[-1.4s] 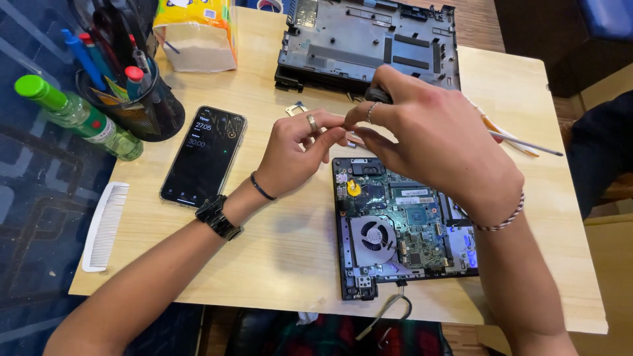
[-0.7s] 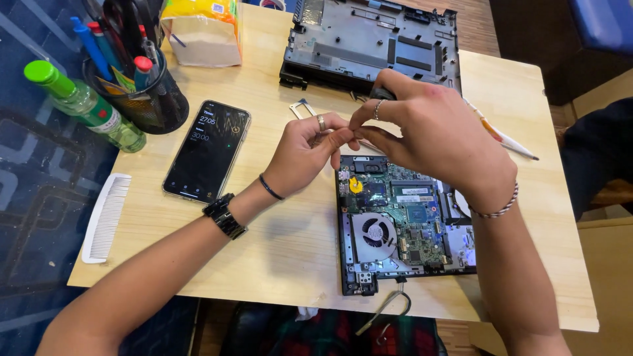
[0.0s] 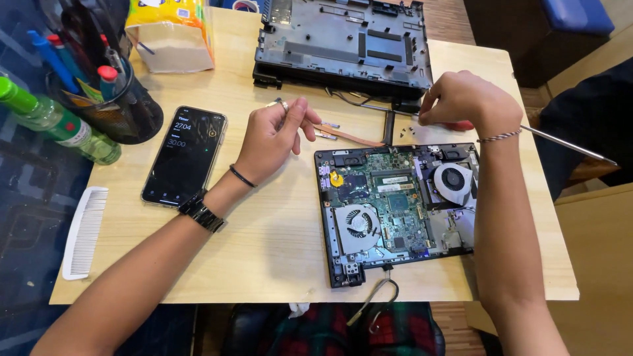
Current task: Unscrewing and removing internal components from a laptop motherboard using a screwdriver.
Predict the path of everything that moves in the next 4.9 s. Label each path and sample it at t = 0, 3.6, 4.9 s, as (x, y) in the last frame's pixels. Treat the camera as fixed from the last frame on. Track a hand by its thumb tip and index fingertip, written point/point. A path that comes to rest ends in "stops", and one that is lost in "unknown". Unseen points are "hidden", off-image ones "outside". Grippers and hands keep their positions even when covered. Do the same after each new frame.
long black-handled screwdriver: (528, 130) (424, 184) (488, 275)
left hand: (304, 100)/(319, 125) (319, 137)/(313, 164) (418, 252)/(420, 255)
right hand: (423, 119)/(424, 119) (405, 207)/(416, 182) (495, 251)/(476, 219)

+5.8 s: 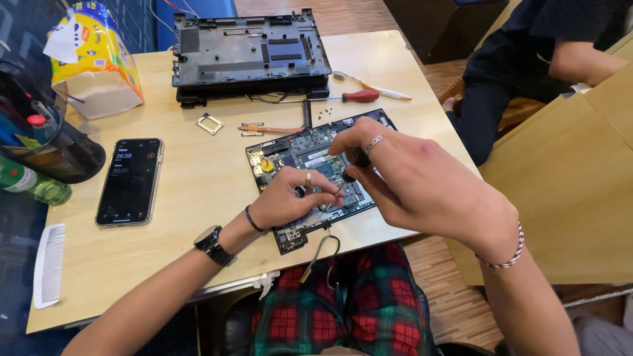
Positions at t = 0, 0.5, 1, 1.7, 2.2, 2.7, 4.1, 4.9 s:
long black-handled screwdriver: (349, 174) (352, 186) (352, 191) (372, 175) (364, 182) (360, 185) (351, 184) (353, 196)
left hand: (338, 197)/(341, 198) (340, 199)/(338, 201) (343, 201)/(344, 206) (350, 203)/(345, 203) (349, 205)/(338, 204) (346, 204)/(349, 204) (343, 199)/(337, 202) (340, 196)/(346, 199)
right hand: (354, 170)/(345, 152) (341, 165)/(359, 160) (351, 171)/(349, 157) (387, 161)/(382, 145) (374, 165)/(374, 146) (365, 169)/(370, 152) (349, 169)/(354, 158) (359, 178)/(328, 156)

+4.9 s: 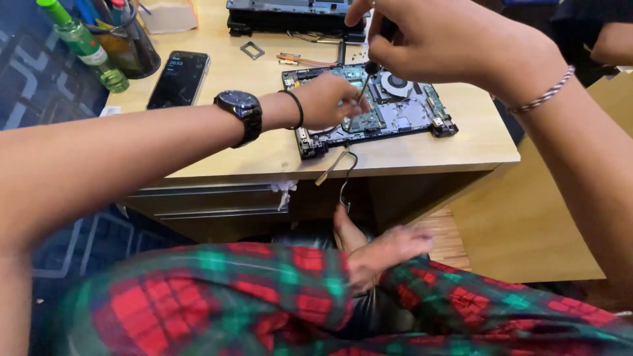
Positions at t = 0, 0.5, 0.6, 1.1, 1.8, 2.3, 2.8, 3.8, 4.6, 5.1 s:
long black-handled screwdriver: (372, 67) (365, 68) (369, 64) (380, 51) (356, 36) (364, 38) (376, 28) (390, 44) (461, 60) (498, 68)
left hand: (359, 110)/(364, 117) (360, 108)/(355, 110) (365, 106)/(353, 107) (367, 93)/(373, 94) (358, 100)/(360, 99) (364, 115)/(360, 113) (370, 104)/(367, 102) (360, 103)/(365, 93) (347, 43)/(337, 59) (354, 56)/(350, 58)
right hand: (380, 40)/(355, 26) (367, 40)/(368, 23) (373, 39)/(367, 15) (386, 30)/(394, 5) (367, 34)/(364, 10) (370, 26)/(367, 3) (378, 37)/outside (403, 39)/outside unknown

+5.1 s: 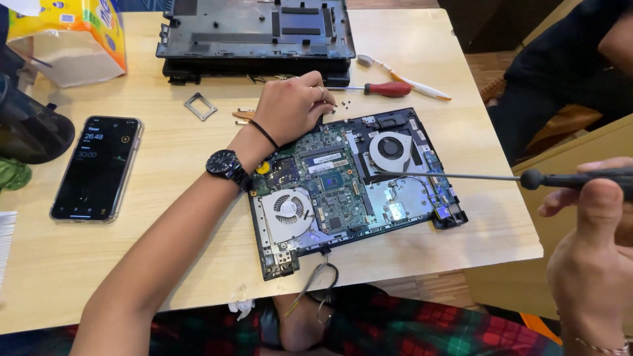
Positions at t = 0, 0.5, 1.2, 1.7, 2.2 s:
long black-handled screwdriver: (531, 179) (504, 211) (498, 216) (499, 216) (499, 189)
right hand: (608, 177)/(589, 172) (565, 205)/(555, 196) (556, 207)/(547, 202) (558, 211)/(551, 201) (556, 166)/(565, 160)

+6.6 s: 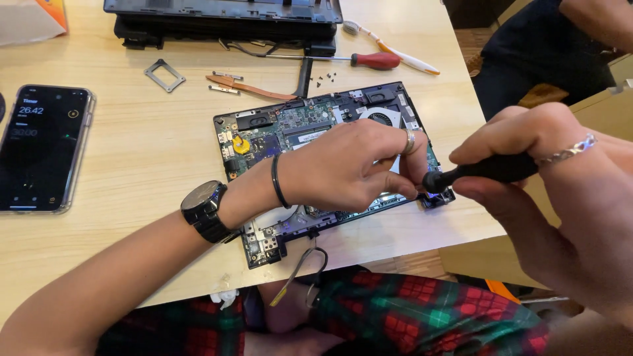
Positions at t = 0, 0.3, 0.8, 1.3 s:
long black-handled screwdriver: (434, 182) (438, 196) (434, 190) (438, 189)
left hand: (414, 192)/(416, 184) (419, 200)/(415, 207) (415, 196)/(406, 196) (426, 203)/(409, 191)
right hand: (458, 178)/(471, 148) (467, 197)/(463, 172) (460, 196)/(455, 166) (433, 227)/(478, 161)

